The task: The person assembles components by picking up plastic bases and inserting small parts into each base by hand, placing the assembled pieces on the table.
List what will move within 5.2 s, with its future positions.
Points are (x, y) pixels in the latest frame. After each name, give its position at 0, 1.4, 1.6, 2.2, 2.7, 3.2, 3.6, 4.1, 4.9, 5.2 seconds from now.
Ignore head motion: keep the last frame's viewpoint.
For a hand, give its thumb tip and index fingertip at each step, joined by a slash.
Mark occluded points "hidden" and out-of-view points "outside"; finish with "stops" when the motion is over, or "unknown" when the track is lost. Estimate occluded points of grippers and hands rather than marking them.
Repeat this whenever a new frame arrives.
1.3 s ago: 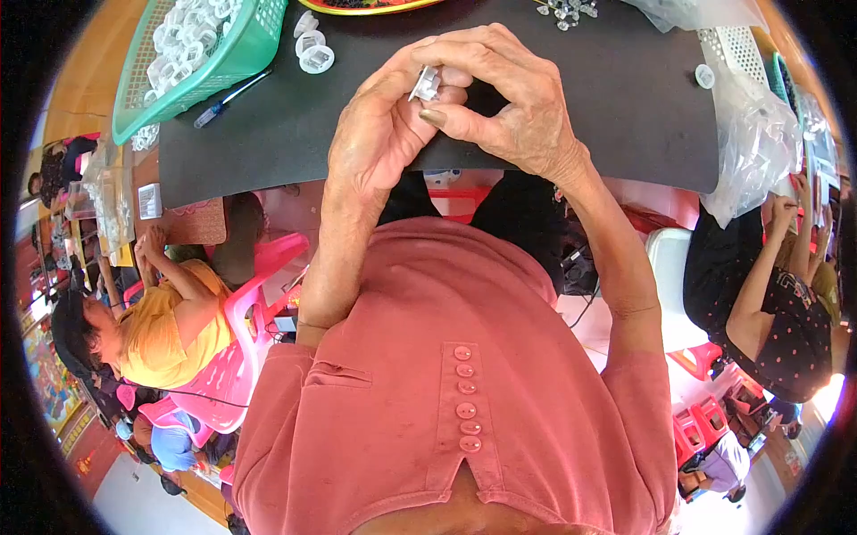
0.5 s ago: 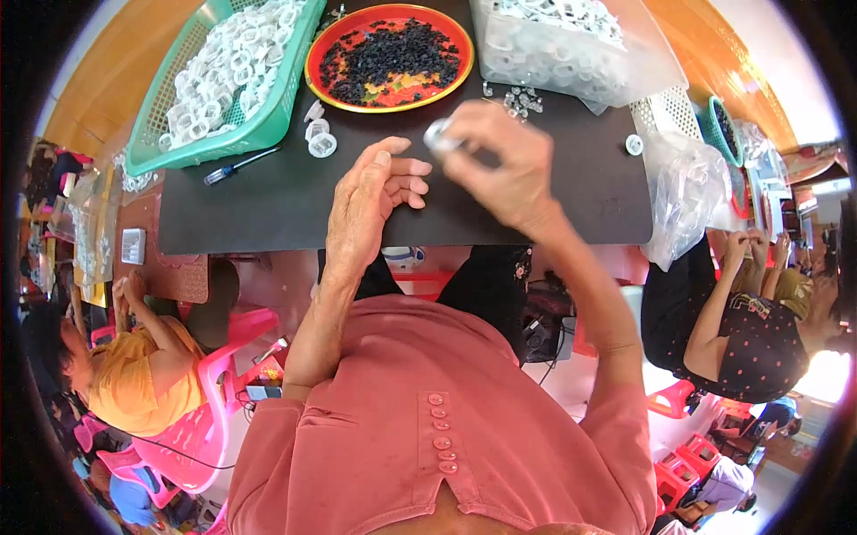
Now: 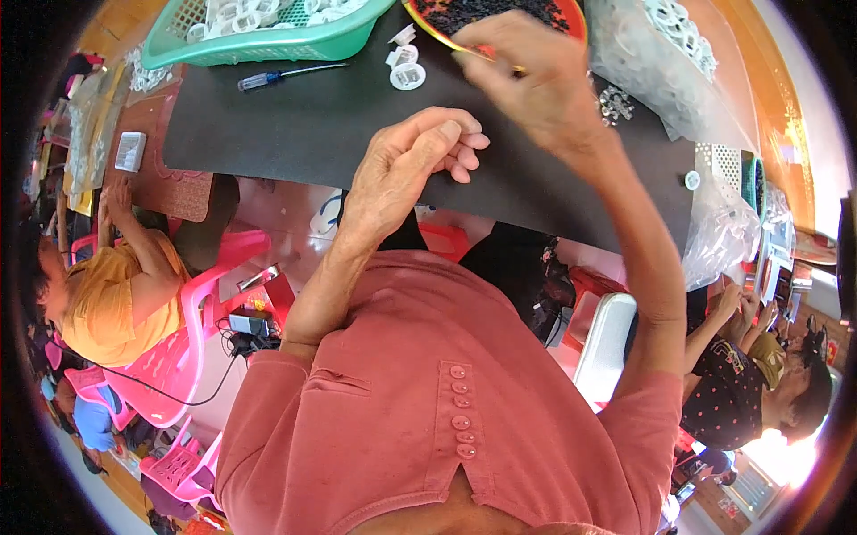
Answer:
white round plastic base: (407, 76) (488, 108) (488, 112) (494, 121) (495, 120) (492, 120) (482, 105) stops
left hand: (449, 124)/(474, 127) (466, 99)/(487, 93) (461, 100)/(483, 93) (470, 110)/(492, 104) (474, 110)/(493, 103) (471, 109)/(491, 102) (454, 94)/(476, 88) stops
right hand: (469, 59)/(470, 43) (512, 113)/(505, 132) (541, 63)/(540, 63) (496, 40)/(495, 32) (513, 34)/(509, 27) (497, 41)/(488, 32) (510, 35)/(509, 32) (505, 41)/(493, 32) (501, 47)/(488, 35) (490, 43)/(484, 36)

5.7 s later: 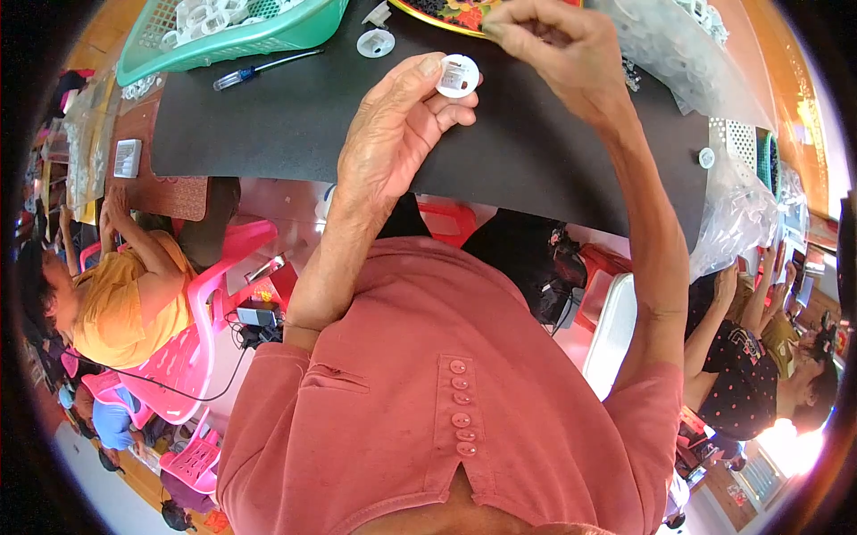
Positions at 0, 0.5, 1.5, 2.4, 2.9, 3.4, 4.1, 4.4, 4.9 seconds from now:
white round plastic base: (457, 76) (456, 76) (458, 76) (442, 76) (454, 84) (449, 89) (448, 77) (434, 70) (435, 74)
small black insert: hidden (456, 63) (458, 65) (446, 69) (458, 80) (453, 84) (453, 76) (440, 69) (440, 73)
left hand: (422, 63)/(452, 62) (429, 71)/(454, 56) (454, 83)/(463, 58) (418, 62)/(446, 54) (428, 70)/(457, 61) (437, 74)/(449, 62) (431, 65)/(451, 57) (410, 59)/(439, 51) (417, 62)/(439, 53)
right hand: (507, 39)/(500, 16) (474, 71)/(471, 62) (475, 75)/(473, 64) (464, 93)/(453, 59) (462, 98)/(459, 62) (452, 107)/(450, 67) (456, 104)/(461, 63) (453, 102)/(455, 68) (453, 103)/(452, 59)

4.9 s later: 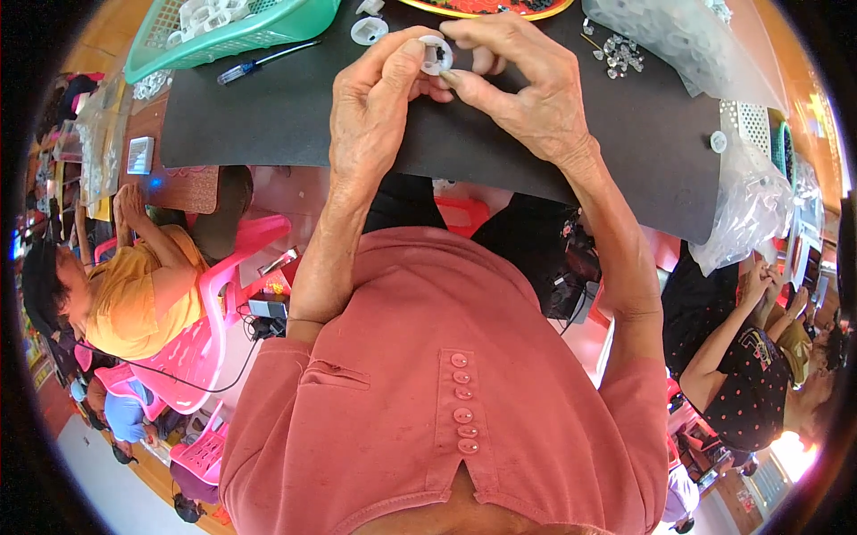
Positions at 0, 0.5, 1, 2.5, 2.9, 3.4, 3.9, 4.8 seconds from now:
white round plastic base: (434, 56) (463, 86) hidden hidden hidden hidden hidden hidden
white round plastic base: (370, 31) (370, 31) (370, 31) (463, 71) (472, 70) (470, 79) (458, 83) (462, 88)
small black insert: (439, 55) (467, 84) hidden hidden hidden hidden hidden hidden
left hand: (415, 44)/(439, 36) (442, 72)/(443, 44) (439, 91)/(461, 83) (435, 56)/(460, 51) (435, 58)/(473, 54) (437, 67)/(470, 60) (425, 77)/(455, 67) unknown
right hand: (454, 86)/(450, 40) (463, 104)/(457, 54) outside (483, 67)/(472, 56) (494, 60)/(483, 54) (489, 66)/(483, 57) (530, 6)/outside outside

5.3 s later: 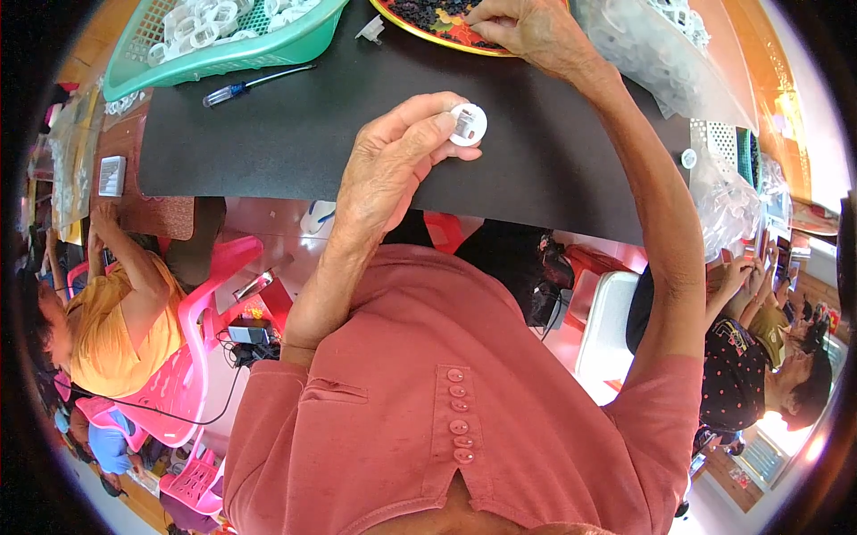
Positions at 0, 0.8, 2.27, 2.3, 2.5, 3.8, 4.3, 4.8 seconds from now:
white round plastic base: (466, 124) (462, 101) (466, 95) (465, 95) (464, 97) (460, 123) (452, 99) (467, 106)
small black insert: hidden (484, 68) hidden hidden (464, 89) hidden (457, 97) (470, 107)
left hand: (444, 116)/(465, 105) (431, 94)/(456, 83) (463, 100)/(473, 83) (464, 100)/(473, 83) (452, 95)/(465, 78) (457, 102)/(464, 96) (426, 81)/(455, 78) (452, 92)/(473, 87)
right hand: (481, 24)/(477, 18) (505, 68)/(482, 63) (483, 112)/(481, 89) (483, 113)/(480, 90) (476, 125)/(476, 93) (457, 140)/(473, 100) (462, 127)/(470, 95) (467, 125)/(474, 86)

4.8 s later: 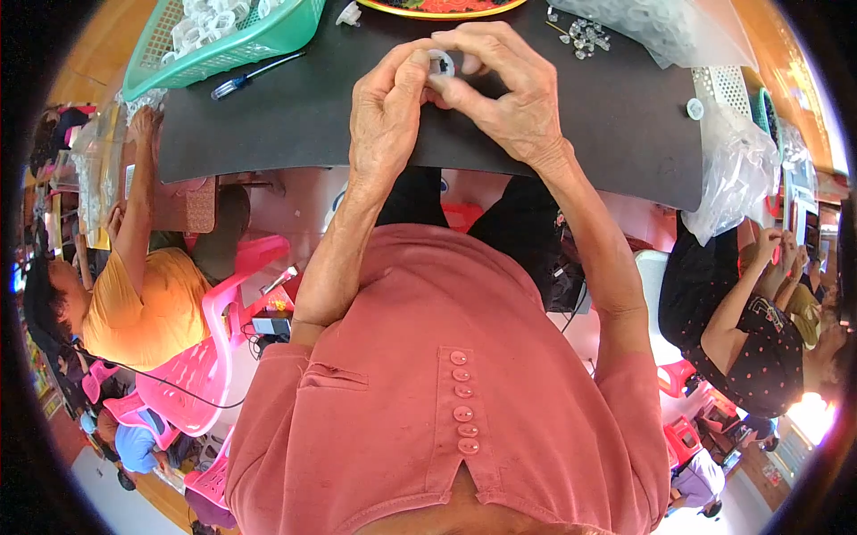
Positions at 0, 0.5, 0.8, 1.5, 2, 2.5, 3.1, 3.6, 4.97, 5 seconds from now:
white round plastic base: (441, 64) (456, 76) hidden hidden hidden hidden hidden hidden hidden hidden
white round plastic base: (348, 15) (348, 15) (348, 15) (357, 20) (391, 68) (438, 75) (460, 63) (458, 50) (436, 58) (435, 59)
small black insert: (443, 64) (460, 75) hidden hidden hidden hidden hidden hidden hidden hidden
left hand: (422, 53)/(447, 49) (424, 60)/(437, 46) (447, 52)/(462, 47) (340, 80)/(363, 65) (382, 63)/(404, 47) (417, 65)/(439, 53) (439, 59)/(449, 42) (437, 52)/(443, 32) (413, 62)/(433, 50) (412, 62)/(434, 50)
right hand: (444, 82)/(439, 43) (461, 97)/(456, 59) unknown

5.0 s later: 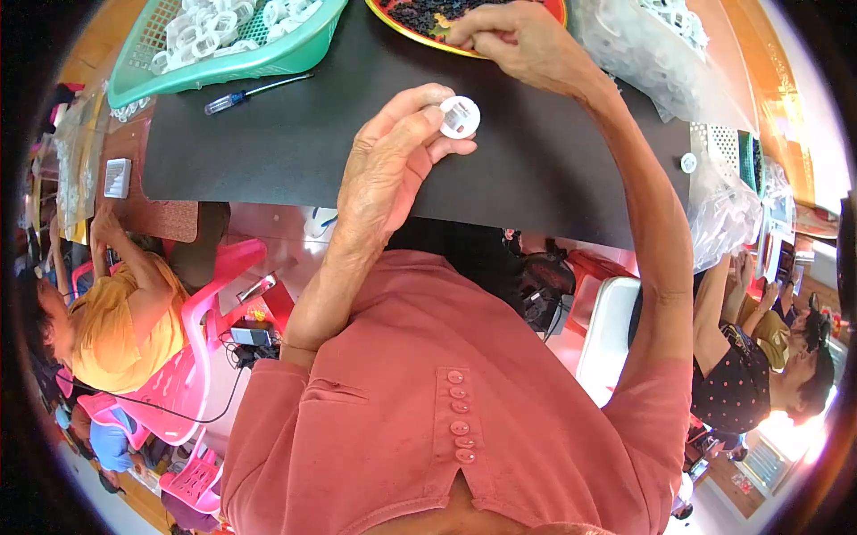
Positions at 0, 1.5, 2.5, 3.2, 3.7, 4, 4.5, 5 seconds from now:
small black insert: hidden hidden hidden (459, 97) (459, 97) (460, 103) (462, 113) hidden
right hand: (476, 35)/(460, 36) (457, 34)/(452, 26) (483, 78)/(476, 63) (473, 102)/(475, 90) (472, 111)/(476, 97) (465, 129)/(467, 100) (470, 135)/(479, 98) (462, 140)/(465, 116)

